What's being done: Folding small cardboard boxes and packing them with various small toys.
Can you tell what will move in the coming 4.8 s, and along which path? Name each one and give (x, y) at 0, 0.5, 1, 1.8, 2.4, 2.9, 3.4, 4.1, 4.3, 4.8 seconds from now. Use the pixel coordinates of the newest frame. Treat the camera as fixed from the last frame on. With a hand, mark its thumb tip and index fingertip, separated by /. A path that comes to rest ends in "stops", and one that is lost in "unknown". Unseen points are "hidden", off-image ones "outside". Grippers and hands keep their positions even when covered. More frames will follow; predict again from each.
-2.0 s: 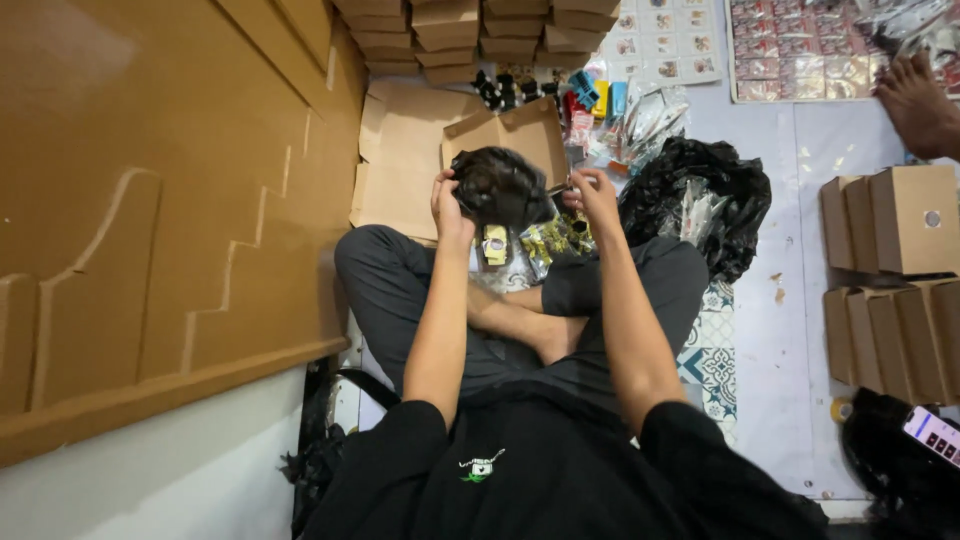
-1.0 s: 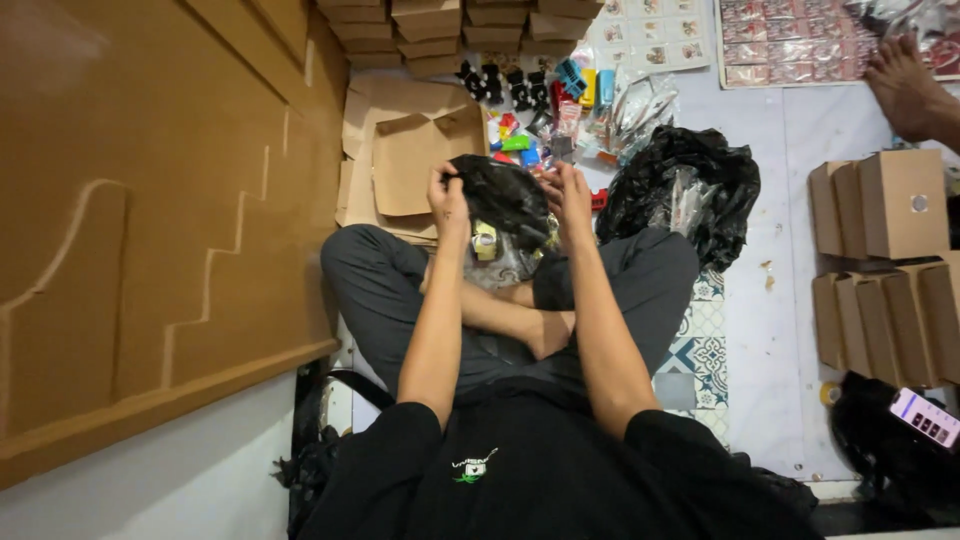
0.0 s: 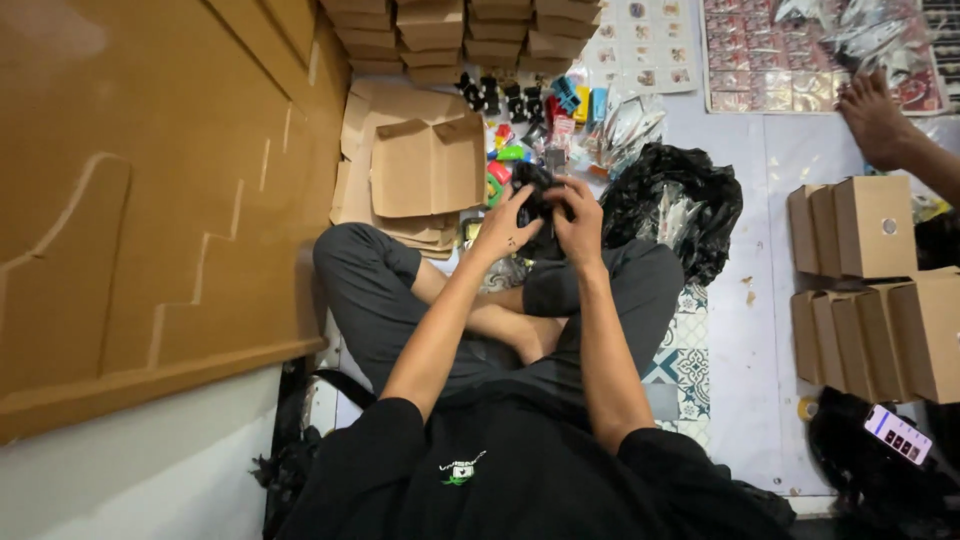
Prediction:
small black plastic bag: (535, 198) (565, 208) (536, 222) (454, 159) (466, 175) (466, 177) (556, 230) (551, 247) stops
red toy bus: (587, 207) (587, 207) (587, 207) (587, 207) (581, 202) (588, 184) (615, 160) (584, 158) (588, 171) (531, 161)
left hand: (541, 224)/(533, 187) (528, 237)/(532, 218) (497, 216)/(483, 198) (411, 177)/(401, 164) (423, 179)/(414, 169) (428, 179)/(422, 181) (539, 222)/(524, 218) (589, 177)/(575, 137) (572, 183)/(595, 158) (488, 95)/(517, 62)
right hand: (556, 202)/(544, 198) (548, 213)/(599, 184) (566, 251)/(558, 222) (550, 237)/(559, 234) (576, 207)/(587, 192) (604, 175)/(610, 168) (636, 160)/(617, 144) (592, 169)/(596, 154) (621, 162)/(591, 156) (532, 177)/(545, 149)

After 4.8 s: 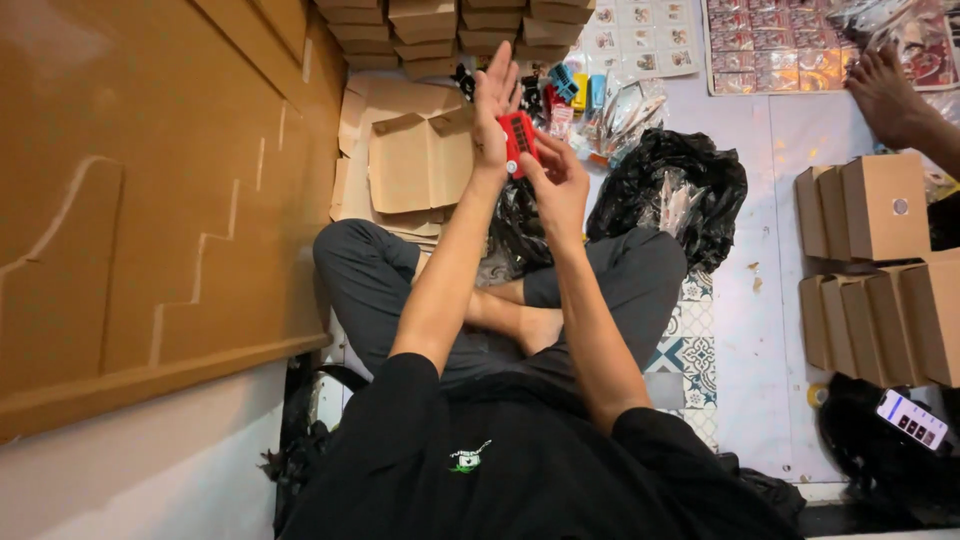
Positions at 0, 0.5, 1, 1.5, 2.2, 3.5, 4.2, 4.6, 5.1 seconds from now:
red toy bus: (518, 143) (564, 95) (549, 100) (526, 126) (521, 126) (501, 181) (521, 158) (503, 166) (545, 126)
left hand: (476, 80)/(506, 45) (524, 127)/(527, 95) (528, 81)/(532, 38) (502, 71)/(526, 45) (501, 100)/(516, 81) (469, 77)/(487, 61) (421, 87)/(438, 64) (432, 71)/(458, 50) (533, 140)/(532, 105)
right hand: (524, 162)/(536, 133) (568, 112)/(590, 94) (548, 127)/(565, 107) (527, 144)/(544, 126) (523, 143)/(538, 142) (498, 196)/(514, 170) (522, 169)/(537, 154) (521, 175)/(519, 161) (572, 146)/(557, 142)

